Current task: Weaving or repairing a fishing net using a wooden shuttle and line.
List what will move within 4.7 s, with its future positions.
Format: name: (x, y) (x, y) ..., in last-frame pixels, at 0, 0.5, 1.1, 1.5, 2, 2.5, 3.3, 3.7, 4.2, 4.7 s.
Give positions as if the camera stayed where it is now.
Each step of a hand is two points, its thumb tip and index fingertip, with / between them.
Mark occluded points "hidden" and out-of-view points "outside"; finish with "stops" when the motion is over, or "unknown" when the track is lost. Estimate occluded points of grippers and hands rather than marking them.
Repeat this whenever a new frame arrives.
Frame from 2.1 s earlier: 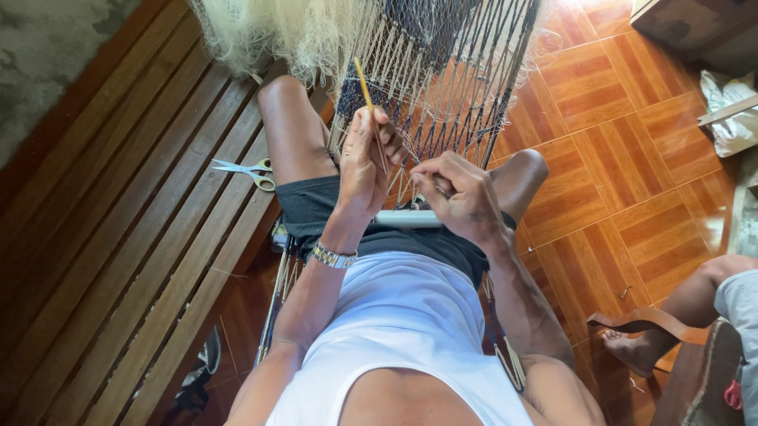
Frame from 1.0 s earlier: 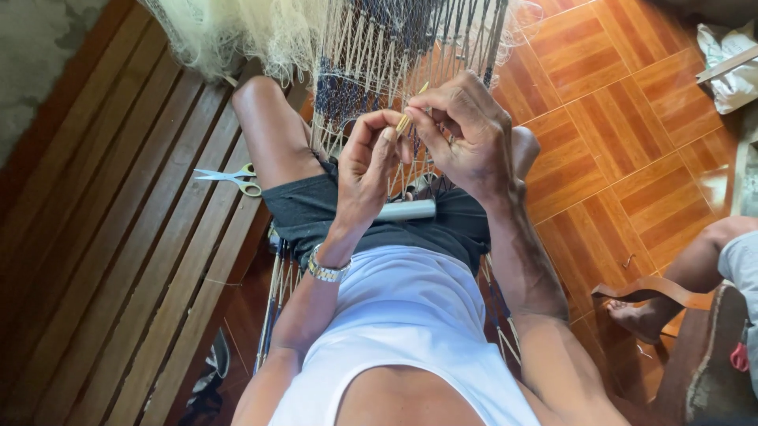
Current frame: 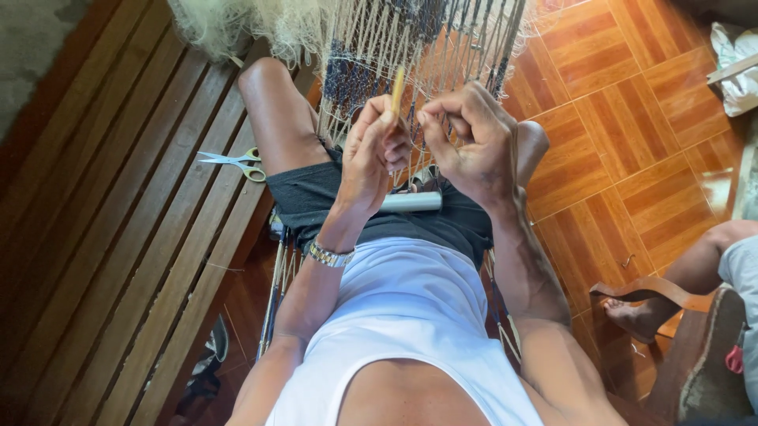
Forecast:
yellow wooden netting shuttle: (396, 109) (345, 98) (389, 101) (417, 111) (420, 118) (420, 117) (403, 115) (367, 89) (410, 110) (412, 112)
left hand: (389, 117)/(400, 110) (338, 89)/(351, 80) (386, 107)/(412, 100) (410, 123)/(432, 134) (407, 128)/(435, 139) (413, 132)/(435, 134) (399, 114)/(418, 149) (359, 98)/(379, 89) (398, 117)/(404, 114) (406, 121)/(402, 127)
right hand: (427, 111)/(425, 112) (397, 168)/(400, 171) (413, 166)/(411, 160) (442, 121)/(445, 121) (441, 110)/(445, 111) (423, 96)/(432, 98) (438, 99)/(440, 90) (422, 137)/(415, 132) (414, 100)/(411, 87) (418, 94)/(422, 92)

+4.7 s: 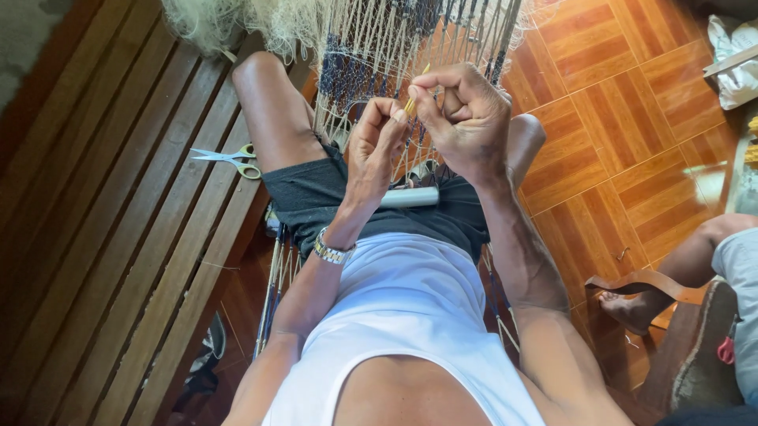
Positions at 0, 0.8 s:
yellow wooden netting shuttle: (409, 108) (383, 97)
left hand: (403, 117)/(399, 123) (377, 103)/(387, 100)
right hand: (415, 90)/(419, 87) (403, 139)/(403, 135)

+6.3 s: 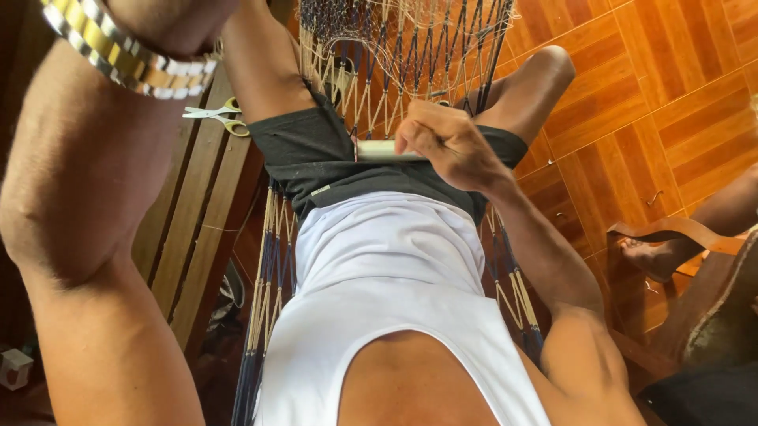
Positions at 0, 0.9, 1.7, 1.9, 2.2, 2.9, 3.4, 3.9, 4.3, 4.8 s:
yellow wooden netting shuttle: hidden (445, 40) (336, 23) (312, 19) (276, 13) (308, 49) (352, 59) (384, 59) (399, 70) (396, 70)
right hand: (407, 128)/(401, 153) (414, 116)/(455, 9) outside outside (355, 101)/(350, 100) (418, 79)/(398, 81) (393, 75)/(388, 64) (389, 54)/(386, 38) (389, 54)/(400, 44) (388, 65)/(390, 57)

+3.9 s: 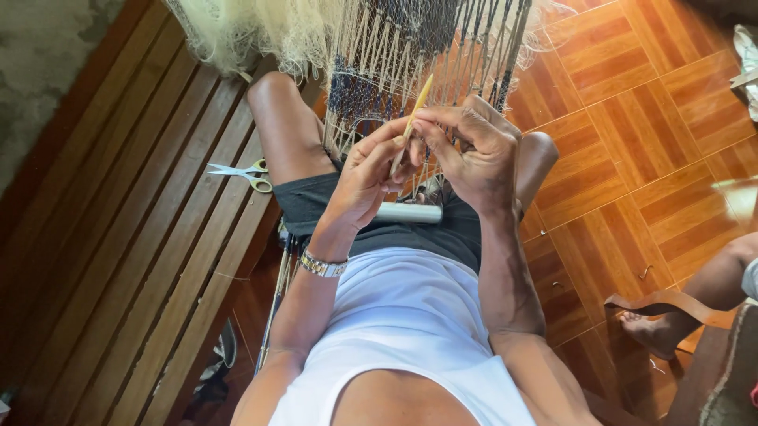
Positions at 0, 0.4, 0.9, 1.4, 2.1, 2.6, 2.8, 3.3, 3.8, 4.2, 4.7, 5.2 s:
yellow wooden netting shuttle: (410, 125) (422, 134) (419, 134) (413, 132) (389, 121) (355, 116) (357, 116) (362, 119) (360, 118) (360, 118) (356, 119) (415, 137)
left hand: (403, 140)/(424, 117) (413, 152)/(422, 130) (409, 146)/(416, 135) (405, 140)/(420, 138) (382, 126)/(396, 114) (346, 110)/(354, 88) (344, 109)/(354, 86) (352, 113)/(364, 91) (348, 112)/(357, 89) (348, 111)/(356, 90) (346, 111)/(354, 89) (407, 140)/(433, 133)
right hand: (418, 120)/(418, 109) (421, 119)/(430, 112) (418, 127)/(421, 121) (410, 123)/(410, 119) (405, 143)/(401, 136) (390, 184)/(380, 179) (394, 184)/(382, 180) (402, 187)/(395, 183) (407, 191)/(398, 190) (410, 195)/(402, 194) (413, 190)/(403, 190) (434, 152)/(433, 147)

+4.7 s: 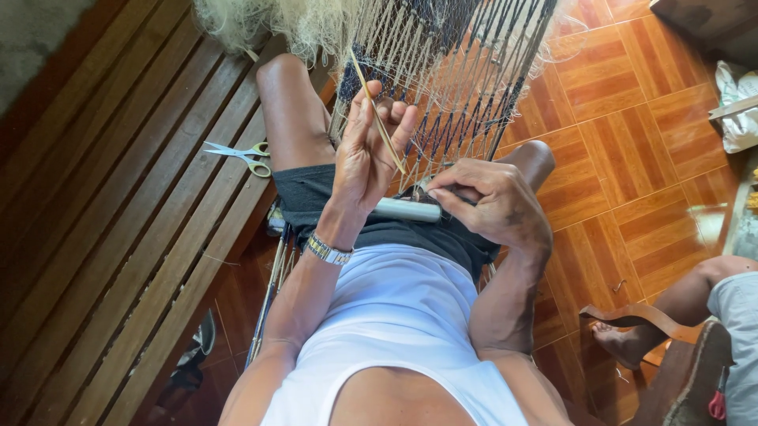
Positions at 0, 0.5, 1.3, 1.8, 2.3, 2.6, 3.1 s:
yellow wooden netting shuttle: (377, 112) (437, 137) (453, 150) (382, 112) (364, 112) (414, 116) (456, 146)
left hand: (368, 104)/(377, 83) (428, 139)/(454, 135) (445, 151)/(456, 170) (375, 107)/(394, 103) (353, 104)/(368, 93) (403, 121)/(427, 113) (441, 148)/(453, 141)
right hand: (433, 189)/(424, 189) (459, 153)/(459, 148) (474, 132)/(481, 128) (429, 156)/(426, 154) (409, 174)/(404, 171) (446, 148)/(447, 138) (476, 136)/(484, 129)

